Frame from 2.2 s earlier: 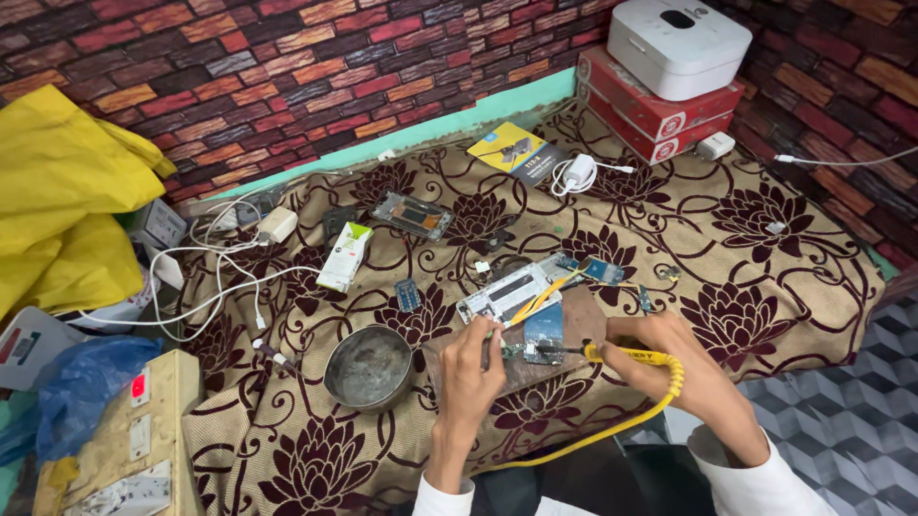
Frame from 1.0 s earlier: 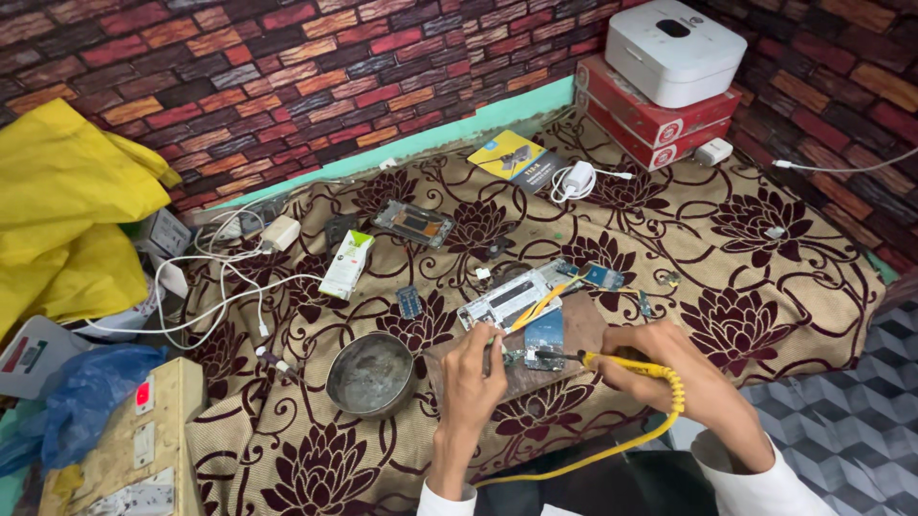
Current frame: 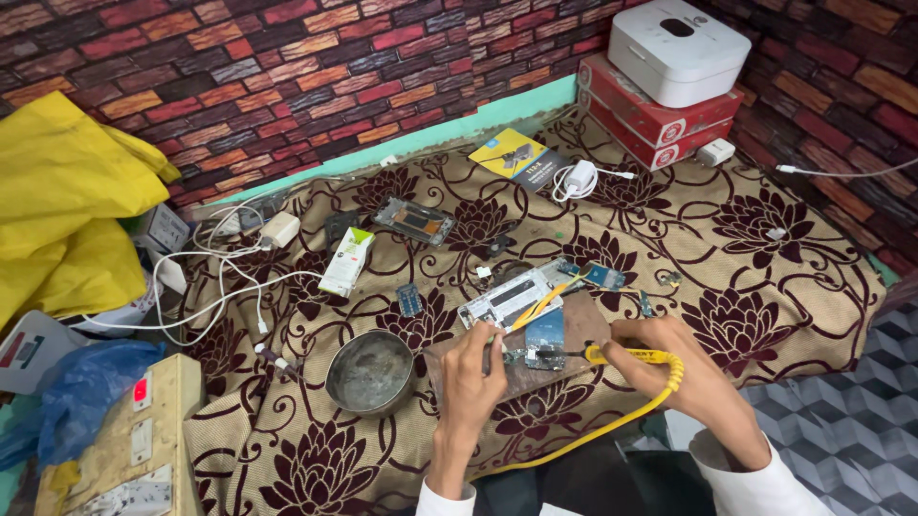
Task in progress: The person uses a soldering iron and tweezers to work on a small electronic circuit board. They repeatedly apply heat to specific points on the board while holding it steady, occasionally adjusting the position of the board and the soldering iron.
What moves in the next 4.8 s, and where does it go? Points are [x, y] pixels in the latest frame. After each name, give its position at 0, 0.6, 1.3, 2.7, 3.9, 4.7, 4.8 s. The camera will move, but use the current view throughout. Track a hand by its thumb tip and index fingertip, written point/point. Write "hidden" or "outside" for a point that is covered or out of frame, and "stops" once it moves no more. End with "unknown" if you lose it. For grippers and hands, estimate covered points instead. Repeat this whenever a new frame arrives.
right hand: [609, 351]/[623, 358] [607, 351]/[618, 356] [602, 357]/[608, 357] [603, 360]/[617, 363] [605, 353]/[614, 357] [588, 358]/[602, 362] [590, 358]/[603, 360]

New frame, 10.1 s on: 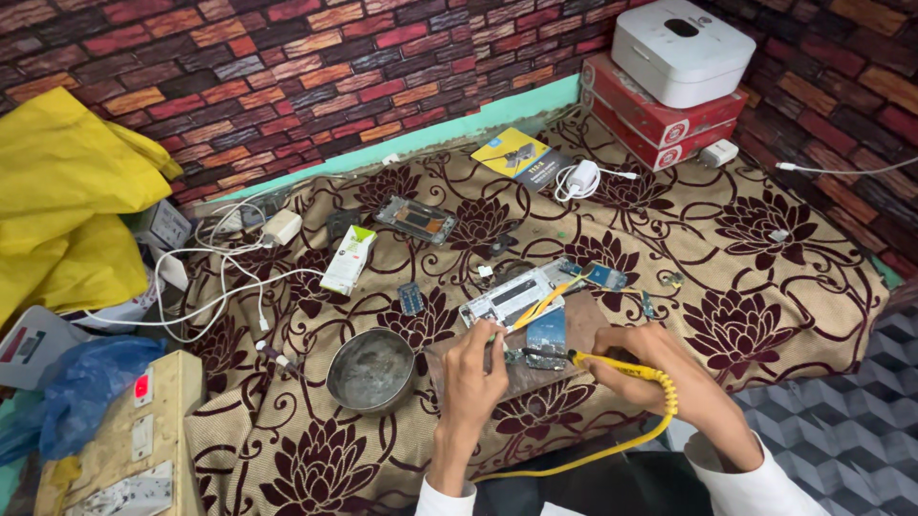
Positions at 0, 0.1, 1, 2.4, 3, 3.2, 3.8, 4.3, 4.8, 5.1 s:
right hand: [589, 366]/[598, 344] [590, 371]/[599, 347] [591, 366]/[600, 363] [599, 359]/[615, 363] [602, 356]/[606, 357] [605, 351]/[619, 358] [599, 361]/[608, 349] [603, 355]/[612, 359] [593, 355]/[599, 359] [588, 360]/[596, 361]

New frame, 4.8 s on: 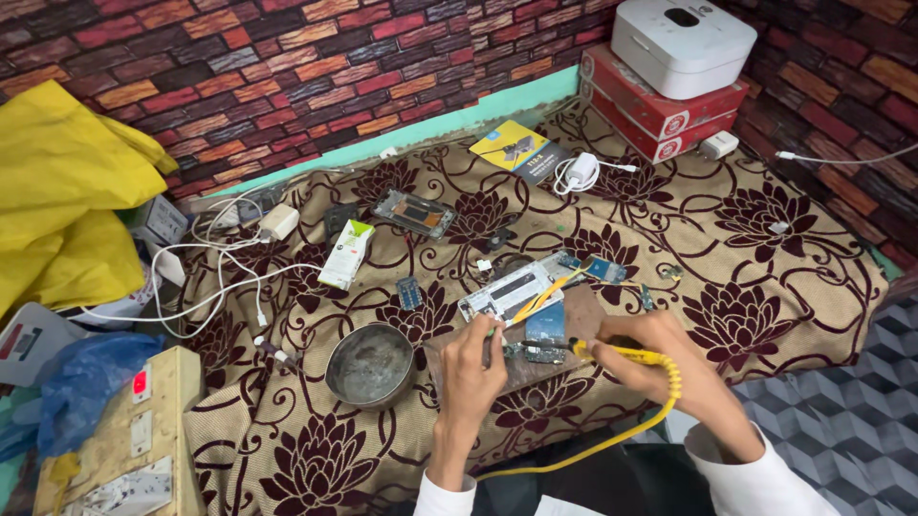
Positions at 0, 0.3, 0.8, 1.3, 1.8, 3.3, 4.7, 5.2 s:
yellow soldering iron: [595, 348] [592, 353] [581, 364] stops
right hand: [593, 351]/[599, 355] [588, 356]/[596, 357] [574, 368]/[591, 374] [574, 371]/[588, 376] [572, 370]/[590, 375] [573, 374]/[591, 372] [575, 380]/[589, 378] [575, 376]/[595, 380]

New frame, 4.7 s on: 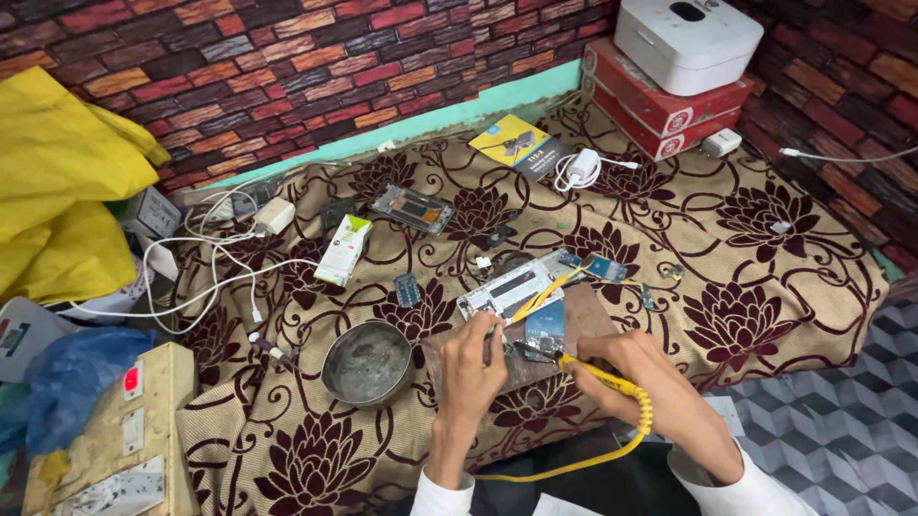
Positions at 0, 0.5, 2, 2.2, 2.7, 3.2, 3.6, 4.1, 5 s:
right hand: [575, 377]/[589, 375] [575, 372]/[595, 377] [577, 372]/[598, 377] [578, 372]/[601, 376] [580, 361]/[591, 360] [583, 358]/[585, 340] [578, 355]/[579, 357] [579, 364]/[581, 365] [559, 381]/[564, 376]

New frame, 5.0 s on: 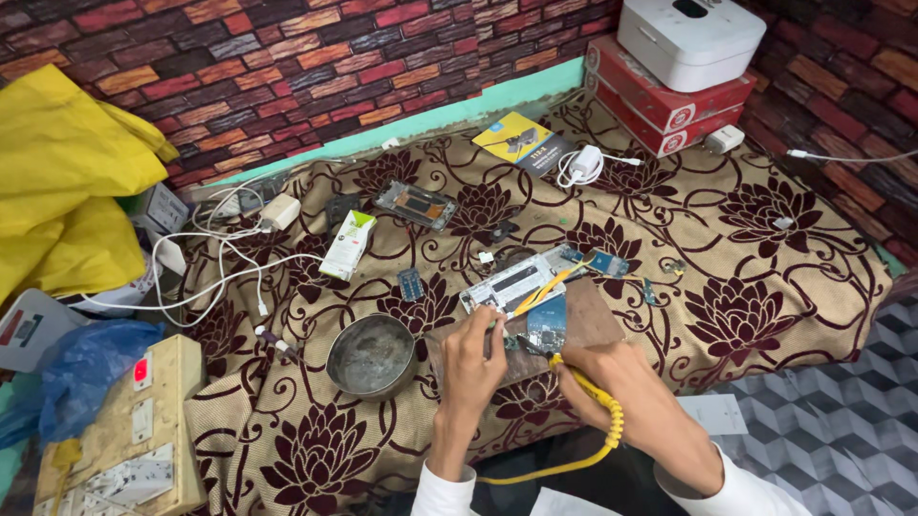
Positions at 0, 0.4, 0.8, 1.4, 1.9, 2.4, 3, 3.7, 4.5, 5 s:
yellow soldering iron: [568, 371] [570, 368] [578, 356] [579, 360] [579, 358] [609, 346] stops
left hand: [500, 323]/[497, 315] [500, 325]/[496, 319] [499, 326]/[497, 321] [499, 325]/[495, 321] [497, 324]/[496, 323] [497, 328]/[492, 322] [494, 329]/[494, 326] [498, 330]/[497, 325] [487, 337]/[481, 335] [488, 340]/[485, 333]
right hand: [560, 377]/[565, 372] [566, 373]/[570, 369] [574, 356]/[577, 360] [575, 362]/[588, 365] [574, 358]/[586, 364] [605, 347]/[617, 348] [608, 342]/[625, 348] [600, 344]/[618, 348] [607, 345]/[622, 351] [607, 346]/[622, 349]

